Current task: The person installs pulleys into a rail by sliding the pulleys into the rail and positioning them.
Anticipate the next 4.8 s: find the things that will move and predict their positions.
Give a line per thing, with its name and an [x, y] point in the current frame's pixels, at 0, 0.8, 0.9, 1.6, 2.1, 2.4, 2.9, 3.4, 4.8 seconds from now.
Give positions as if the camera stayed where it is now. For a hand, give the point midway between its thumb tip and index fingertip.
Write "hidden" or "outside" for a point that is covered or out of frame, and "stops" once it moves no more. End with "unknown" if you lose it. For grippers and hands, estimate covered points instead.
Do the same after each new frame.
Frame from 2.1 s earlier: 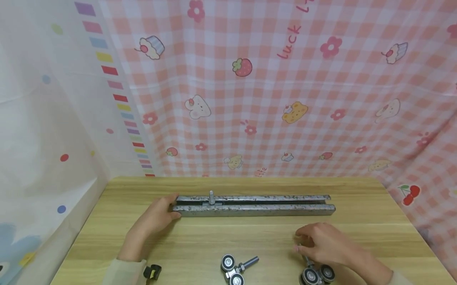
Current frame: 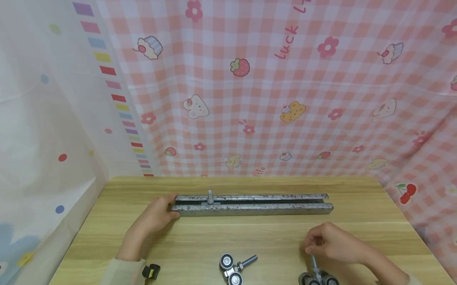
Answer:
four-wheel metal pulley with bolt: [318, 278] [323, 283] [323, 283] [321, 273] [326, 267] [329, 259] [335, 250] [341, 241] [350, 222]
right hand: [300, 245] [316, 269] [317, 272] [323, 265] [326, 255] [330, 247] [335, 236] [340, 227] [350, 205]

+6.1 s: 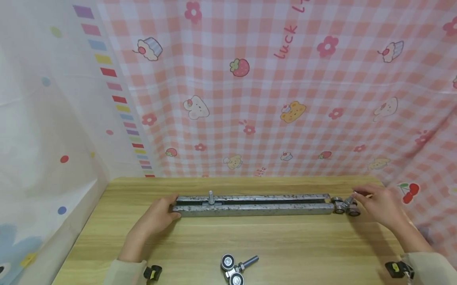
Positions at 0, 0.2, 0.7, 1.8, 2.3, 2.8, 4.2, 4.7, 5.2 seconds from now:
four-wheel metal pulley with bolt: [346, 206] [344, 205] [341, 205] [333, 204] [328, 202] [324, 202] [312, 202] [305, 202] [301, 202]
right hand: [345, 189] [343, 188] [340, 188] [330, 190] [325, 189] [321, 189] [308, 189] [301, 190] [296, 190]

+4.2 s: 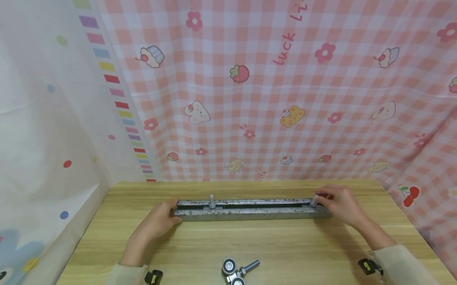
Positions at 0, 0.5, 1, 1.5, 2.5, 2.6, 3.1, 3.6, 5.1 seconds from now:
four-wheel metal pulley with bolt: [313, 206] [306, 205] [301, 205] [297, 206] [286, 205] [285, 205] [279, 205] [275, 205] [264, 205]
right hand: [308, 193] [302, 193] [297, 194] [293, 195] [281, 196] [281, 196] [276, 196] [270, 196] [260, 196]

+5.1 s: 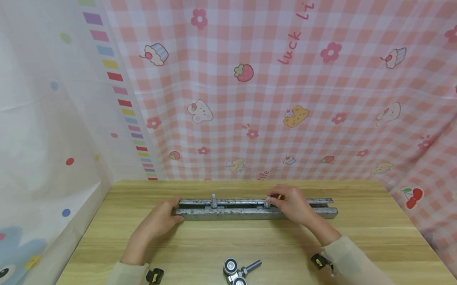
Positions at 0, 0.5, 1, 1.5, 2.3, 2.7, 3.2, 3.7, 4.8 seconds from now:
right hand: [262, 196] [263, 196] [263, 215] [253, 252] [250, 265] [252, 262] [251, 261] [246, 260] [238, 264]

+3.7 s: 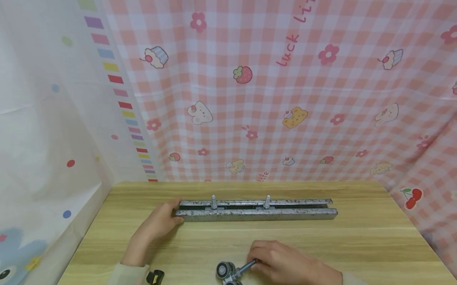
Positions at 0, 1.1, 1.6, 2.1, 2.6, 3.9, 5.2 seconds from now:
four-wheel metal pulley with bolt: [231, 276] [240, 272] [246, 267] [252, 262] [260, 258] [286, 246] [309, 240]
right hand: [246, 261] [238, 264] [245, 258] [252, 251] [260, 247] [286, 235] [308, 229]

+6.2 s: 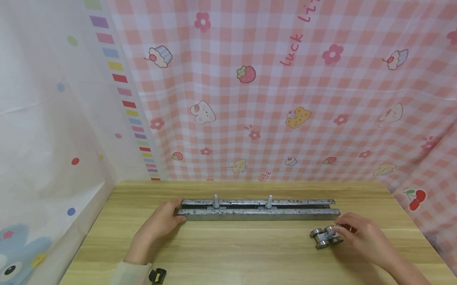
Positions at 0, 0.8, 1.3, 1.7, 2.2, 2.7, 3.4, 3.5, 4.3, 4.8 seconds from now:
four-wheel metal pulley with bolt: [326, 237] [340, 232] [349, 229] [354, 226] [357, 220] [355, 215] [349, 211] [349, 210] [346, 210] [344, 210]
right hand: [327, 225] [341, 218] [350, 214] [355, 210] [357, 204] [354, 198] [347, 194] [347, 195] [343, 195] [341, 194]

